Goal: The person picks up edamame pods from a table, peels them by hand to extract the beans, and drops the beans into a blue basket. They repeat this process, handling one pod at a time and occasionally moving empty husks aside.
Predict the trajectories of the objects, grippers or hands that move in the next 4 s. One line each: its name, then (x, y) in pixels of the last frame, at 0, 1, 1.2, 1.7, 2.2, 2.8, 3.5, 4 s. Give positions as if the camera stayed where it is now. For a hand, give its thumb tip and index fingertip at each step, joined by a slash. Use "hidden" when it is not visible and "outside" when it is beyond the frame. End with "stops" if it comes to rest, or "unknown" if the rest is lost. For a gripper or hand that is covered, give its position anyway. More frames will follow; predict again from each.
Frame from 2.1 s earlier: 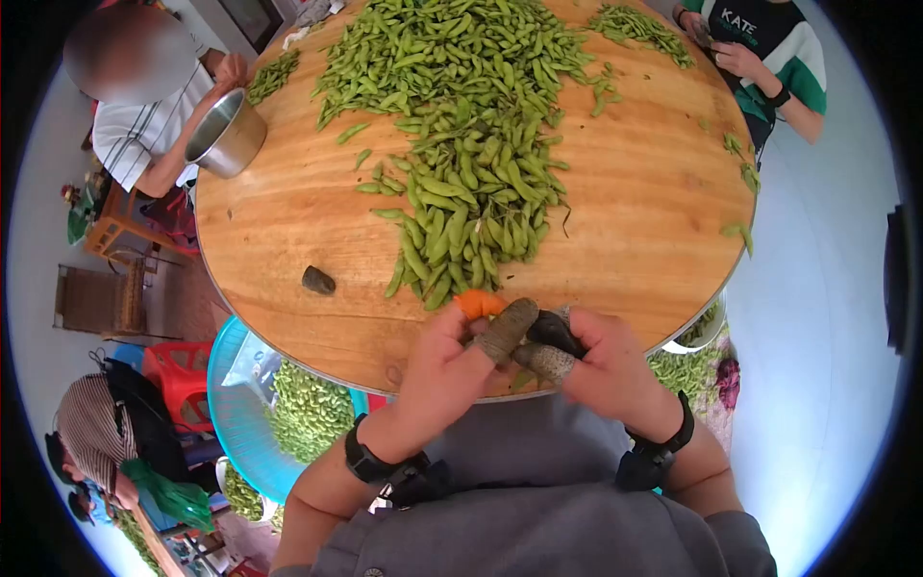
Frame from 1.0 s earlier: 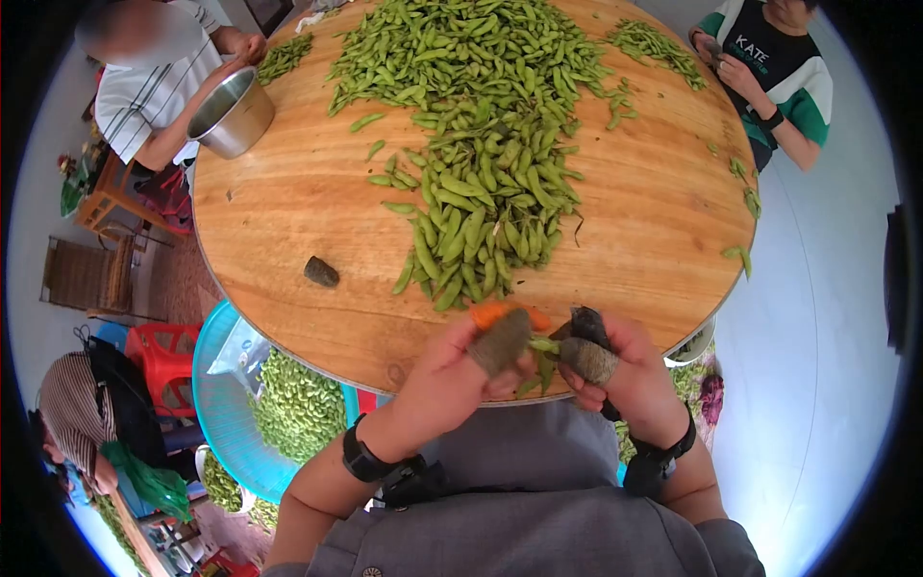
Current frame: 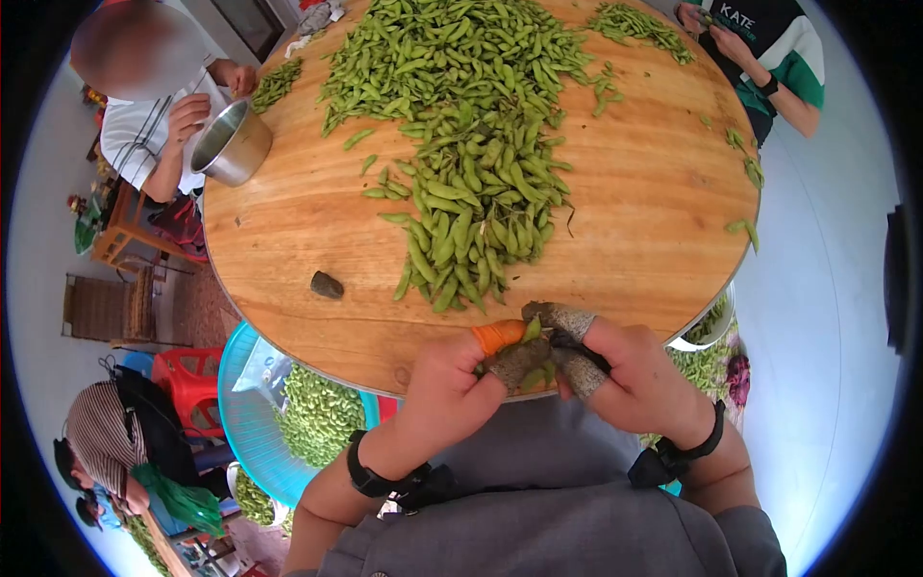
green edamame pod: (532, 332) (540, 357) (532, 343) (508, 304) (555, 404) hidden hidden hidden
left hand: (497, 370)/(528, 329) (527, 341)/(546, 341) (511, 340)/(536, 325) (495, 330)/(517, 305) (273, 351)/(311, 328) (274, 410)/(279, 404) (294, 403)/(296, 396) (320, 409)/(324, 390)
right hand: (569, 375)/(546, 319) (577, 364)/(546, 330) (570, 360)/(547, 324) (542, 329)/(520, 286) (579, 411)/(549, 390) (606, 320)/(601, 284) (579, 222)/(582, 208) (563, 227)/(567, 217)

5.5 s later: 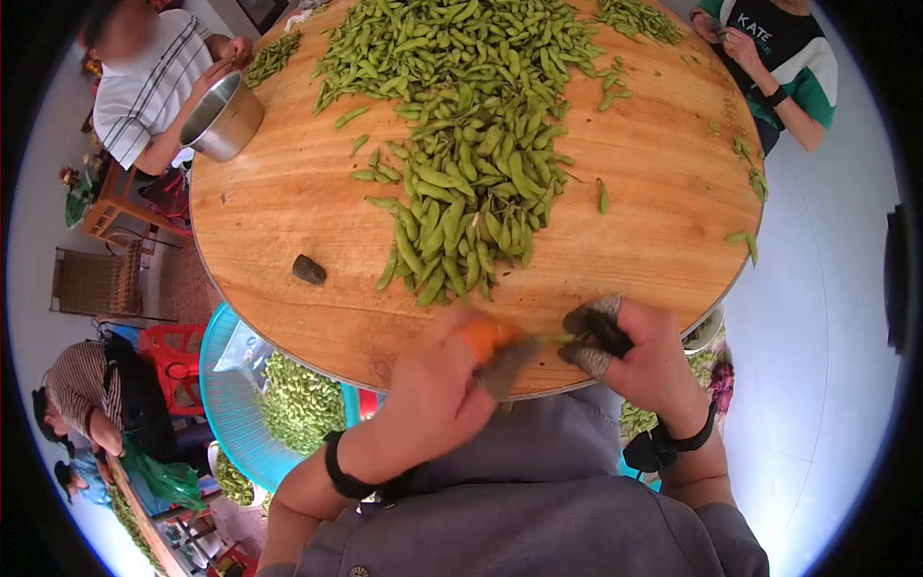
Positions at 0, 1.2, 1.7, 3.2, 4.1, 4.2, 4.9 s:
green edamame pod: (557, 339) (499, 354) hidden (525, 323) (534, 369) (535, 374) (536, 409)
left hand: (499, 368)/(516, 339) (473, 383)/(488, 363) (470, 335)/(463, 328) (472, 326)/(490, 314) (485, 373)/(486, 357) (488, 366)/(493, 367) (477, 363)/(495, 363)
right hand: (576, 354)/(578, 323) (539, 374)/(499, 351) (517, 381)/(489, 332) (554, 336)/(551, 320) (542, 366)/(546, 364) (550, 357)/(557, 347) (563, 381)/(554, 383)

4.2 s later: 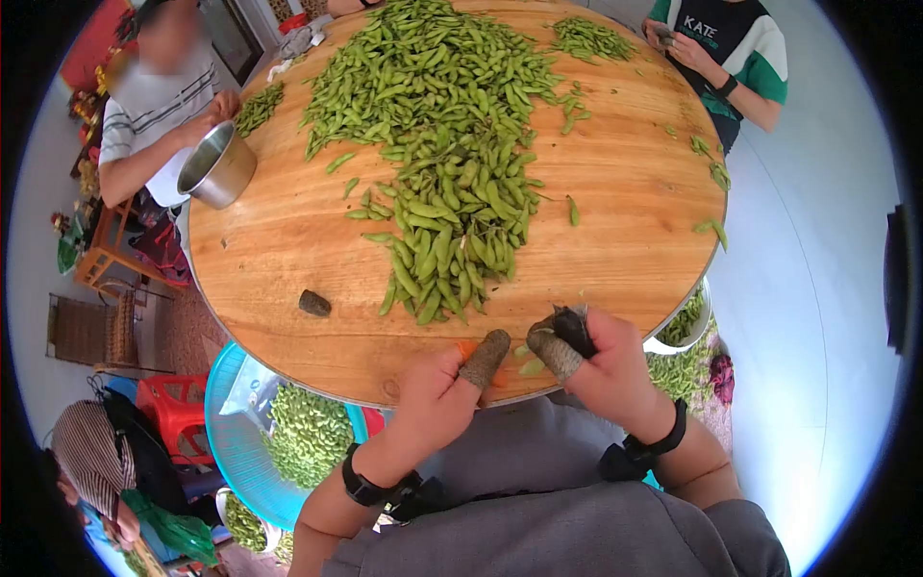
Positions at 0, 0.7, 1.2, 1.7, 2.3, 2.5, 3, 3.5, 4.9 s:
green edamame pod: (531, 366) (536, 397) hidden hidden hidden hidden hidden hidden hidden
green edamame pod: (573, 211) (573, 211) hidden hidden (506, 335) (503, 342) (491, 335) (481, 328) (480, 393)
left hand: (488, 368)/(493, 370) (478, 362)/(494, 362) (480, 349)/(497, 341) (519, 387)/(544, 364) (488, 365)/(496, 343) (486, 364)/(498, 353) (497, 364)/(496, 367) (446, 359)/(475, 337) (474, 376)/(491, 358)
right hand: (541, 348)/(547, 341) (556, 365)/(548, 371) (569, 241)/(588, 234) (548, 352)/(550, 337) (538, 363)/(513, 318) (534, 359)/(503, 345) (538, 381)/(509, 350) (517, 354)/(512, 319) (490, 405)/(481, 390)

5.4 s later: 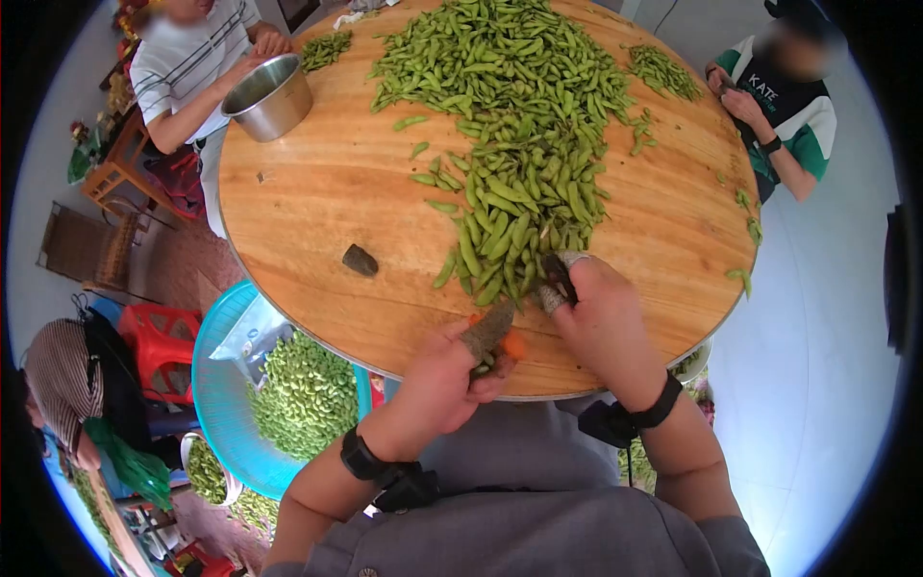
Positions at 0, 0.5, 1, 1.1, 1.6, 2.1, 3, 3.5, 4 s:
green edamame pod: hidden (575, 329) (565, 289) (572, 283) (573, 305) (566, 309) (569, 345) (549, 339) hidden
left hand: (492, 320)/(510, 341) (549, 318)/(573, 310) (537, 317)/(549, 294) (548, 326)/(562, 297) (542, 339)/(561, 310) (552, 334)/(563, 329) (559, 359)/(565, 347) (533, 311)/(557, 316) (554, 325)/(559, 299)
right hand: (547, 294)/(565, 271) (604, 327)/(593, 302) (604, 317)/(591, 293) (606, 325)/(592, 296) (606, 341)/(585, 322) (606, 345)/(580, 315) (599, 374)/(577, 344) (602, 347)/(589, 319) (583, 337)/(583, 320)

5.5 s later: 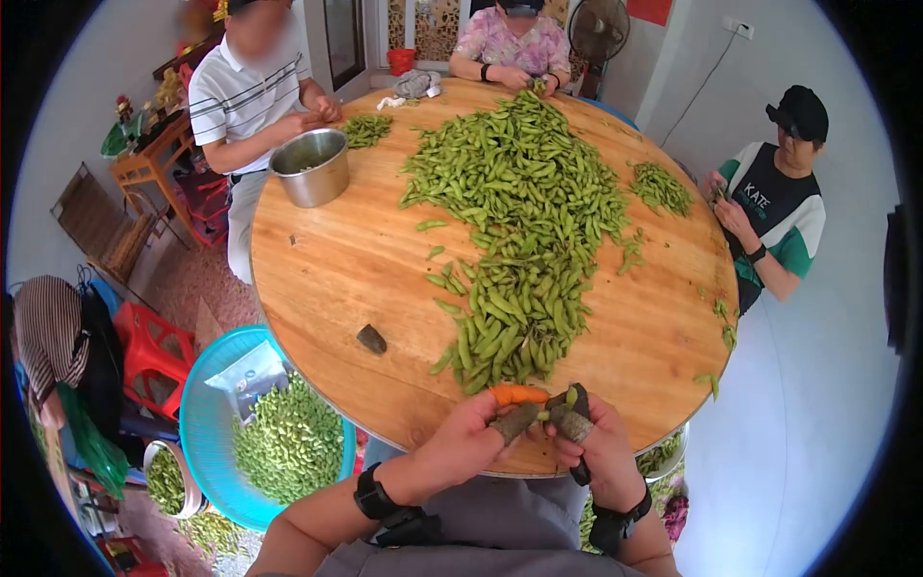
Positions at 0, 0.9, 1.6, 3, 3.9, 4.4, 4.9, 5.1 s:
left hand: (515, 425)/(543, 395) (514, 424)/(527, 405) (517, 432)/(531, 409) (539, 447)/(557, 433) (542, 459)/(559, 440) (521, 441)/(546, 427) (523, 434)/(535, 439) (531, 432)/(539, 438)
right hand: (562, 412)/(557, 407) (560, 438)/(549, 420) (570, 443)/(558, 427) (576, 412)/(561, 418) (562, 428)/(557, 416) (568, 444)/(553, 405) (566, 438)/(539, 421) (558, 445)/(540, 426)

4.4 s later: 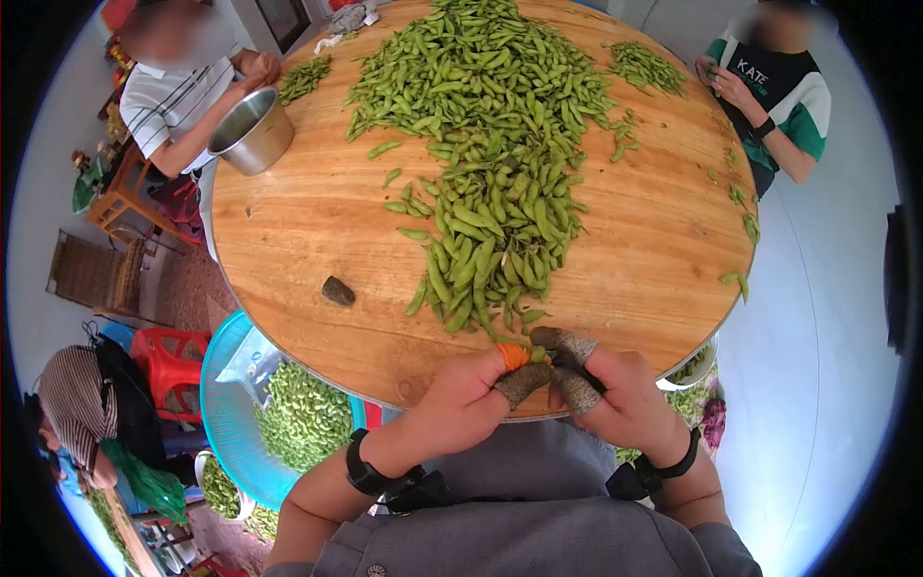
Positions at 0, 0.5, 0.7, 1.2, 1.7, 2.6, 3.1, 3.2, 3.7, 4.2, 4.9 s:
green edamame pod: (539, 355) (532, 365) (535, 360) (533, 355) (532, 350) (540, 423) stops
left hand: (517, 384)/(545, 362) (511, 380)/(527, 385) (522, 376)/(535, 380) (518, 378)/(525, 356) (507, 376)/(536, 353) (508, 356)/(521, 347) (514, 366)/(532, 362) (512, 362)/(529, 360) (490, 386)/(519, 361) (499, 386)/(512, 367) (505, 374)/(529, 358)
right hand: (572, 385)/(546, 336) (566, 380)/(530, 361) (559, 388)/(534, 364) (556, 392)/(534, 366) (556, 382)/(542, 349) (549, 331)/(554, 309) (539, 353)/(541, 323) (544, 362)/(540, 330) (546, 390)/(527, 340) (546, 390)/(520, 350) (543, 375)/(522, 338)

